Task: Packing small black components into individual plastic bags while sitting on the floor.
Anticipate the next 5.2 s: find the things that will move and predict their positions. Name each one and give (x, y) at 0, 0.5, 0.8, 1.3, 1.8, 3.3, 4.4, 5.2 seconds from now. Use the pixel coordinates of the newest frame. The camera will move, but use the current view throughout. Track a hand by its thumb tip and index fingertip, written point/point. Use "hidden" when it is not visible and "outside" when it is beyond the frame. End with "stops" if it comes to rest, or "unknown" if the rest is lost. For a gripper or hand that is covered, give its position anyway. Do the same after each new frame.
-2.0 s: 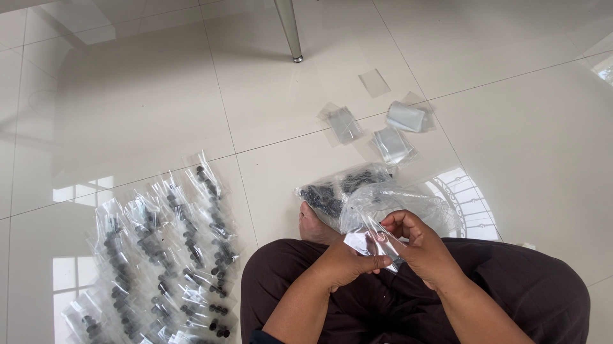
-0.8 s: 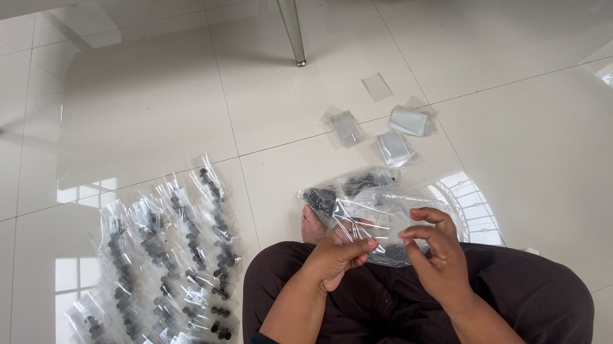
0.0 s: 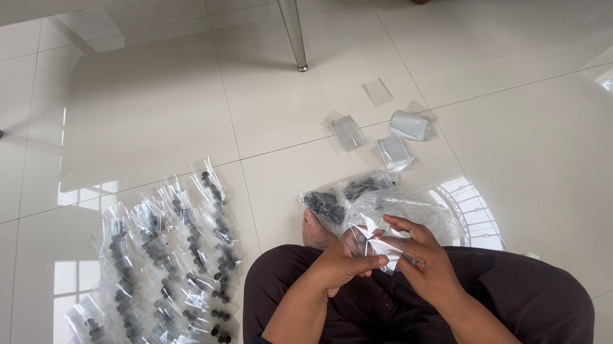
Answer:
small clear plastic pouch: (376, 243) (354, 245) (354, 242) (356, 246) (356, 248) (331, 235) (294, 229) (364, 266)
large crumpled clear plastic bag: (402, 221) (402, 221) (402, 221) (402, 221) (402, 221) (402, 221) (410, 234) (402, 222)
small black round component: hidden hidden hidden (346, 236) hidden (319, 223) (283, 220) hidden
left hand: (383, 261)/(375, 235) (327, 216)/(344, 199) (327, 216)/(345, 201) (334, 217)/(346, 202) (335, 218)/(352, 204) (309, 218)/(311, 192) (263, 218)/(276, 198) (360, 242)/(361, 227)
right hand: (398, 262)/(379, 242) (375, 269)/(366, 246) (369, 276)/(355, 248) (370, 272)/(353, 241) (369, 272)/(360, 241) (374, 274)/(355, 249) (373, 221)/(364, 208) (414, 261)/(405, 234)

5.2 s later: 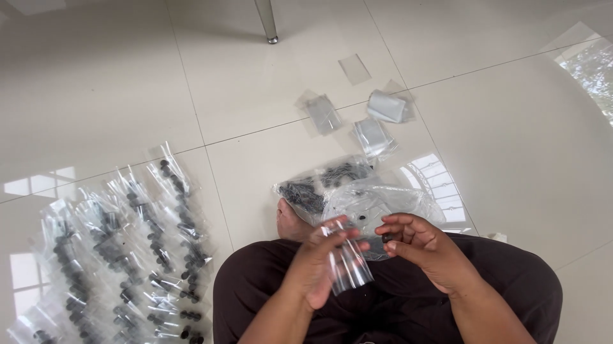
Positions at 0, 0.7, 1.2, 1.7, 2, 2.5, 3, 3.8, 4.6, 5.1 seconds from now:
small black round component: (390, 237) (366, 240) (366, 241) hidden hidden hidden hidden hidden hidden (361, 241)
left hand: (342, 232)/(342, 216) (360, 247)/(356, 227) (359, 246)/(357, 226) (358, 255)/(356, 231) (357, 255)/(352, 238) (355, 252)/(351, 239) (354, 251)/(350, 236) (357, 253)/(353, 235) (356, 252)/(357, 243) (358, 245)/(355, 234)
right hand: (394, 248)/(385, 222) (372, 256)/(361, 235) (371, 255)/(364, 235) (367, 260)/(362, 244) (367, 268)/(361, 250) (363, 264)/(358, 248) (363, 257)/(358, 244) (368, 260)/(361, 241) (364, 262)/(358, 245) (366, 250)/(363, 235)

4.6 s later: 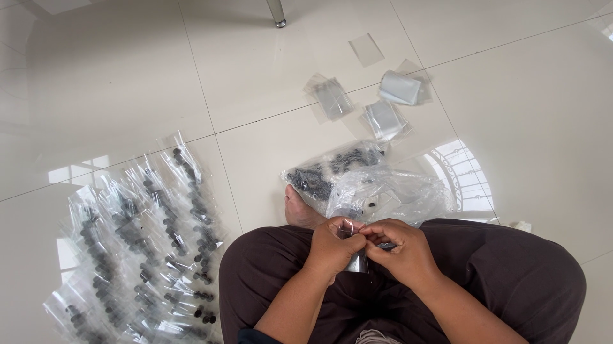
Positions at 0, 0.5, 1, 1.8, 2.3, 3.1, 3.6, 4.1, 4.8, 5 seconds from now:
small clear plastic pouch: (354, 248) (354, 245) (327, 221) (333, 220) (336, 223) (364, 255) (362, 253) (322, 233) (328, 239) (336, 238)
small black round component: hidden hidden (325, 200) (333, 198) (331, 200) (364, 230) (339, 228) (313, 225) (321, 229) (326, 231)
small black round component: hidden (366, 228) (386, 227) (368, 231) hidden hidden hidden (332, 234) (339, 240) (341, 242)
left hand: (361, 240)/(363, 231) (362, 233)/(360, 221) (321, 207)/(301, 187) (331, 206)/(324, 194) (329, 211)/(324, 199) (362, 239)/(357, 225) (352, 237)/(355, 221) (300, 226)/(306, 208) (308, 230)/(314, 213) (312, 232)/(322, 214)
right hand: (369, 250)/(364, 232) (371, 238)/(367, 223) (386, 241)/(384, 228) (372, 243)/(372, 229) (369, 241)/(365, 228) (382, 240)/(379, 221) (385, 231)/(380, 220) (372, 251)/(370, 240) (361, 254)/(358, 243) (375, 248)/(377, 233)

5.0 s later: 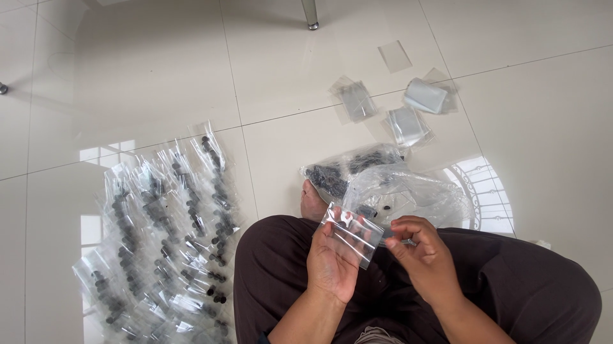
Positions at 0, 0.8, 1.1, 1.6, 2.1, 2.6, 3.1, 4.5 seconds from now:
small clear plastic pouch: (351, 234) (360, 236) (363, 248) (359, 251) (364, 253) (366, 257) (369, 258) (373, 264)
small black round component: (341, 226) (360, 225) hidden hidden hidden hidden hidden hidden
small black round component: (355, 238) (369, 243) (368, 255) (369, 261) (372, 263) (370, 265) (373, 265) hidden
left hand: (328, 225)/(338, 209) (372, 269)/(372, 257) (370, 276)/(370, 264) (371, 282)/(372, 260) (371, 284)/(371, 260) (373, 287)/(374, 273) (375, 287)/(372, 257) (368, 272)/(372, 267)
right hand: (389, 247)/(392, 233) (391, 254)/(385, 239) (393, 265)/(387, 247) (385, 280)/(382, 252) (386, 286)/(379, 264) (385, 281)/(380, 263) (386, 280)/(379, 262) (382, 276)/(382, 280)

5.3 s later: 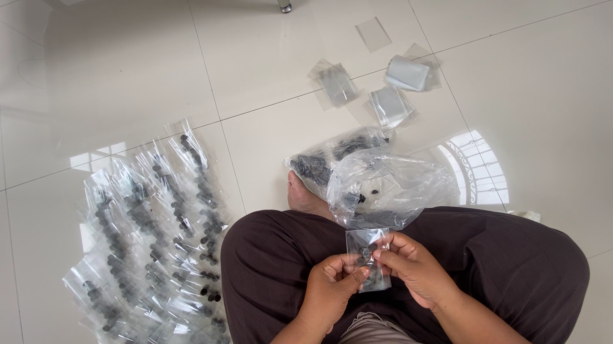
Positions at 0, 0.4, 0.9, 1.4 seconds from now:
small clear plastic pouch: (369, 259) (371, 264) (371, 262) (369, 275)
right hand: (379, 256)/(374, 248) (377, 250)/(367, 238) (376, 250)/(368, 240) (378, 253)/(367, 234)

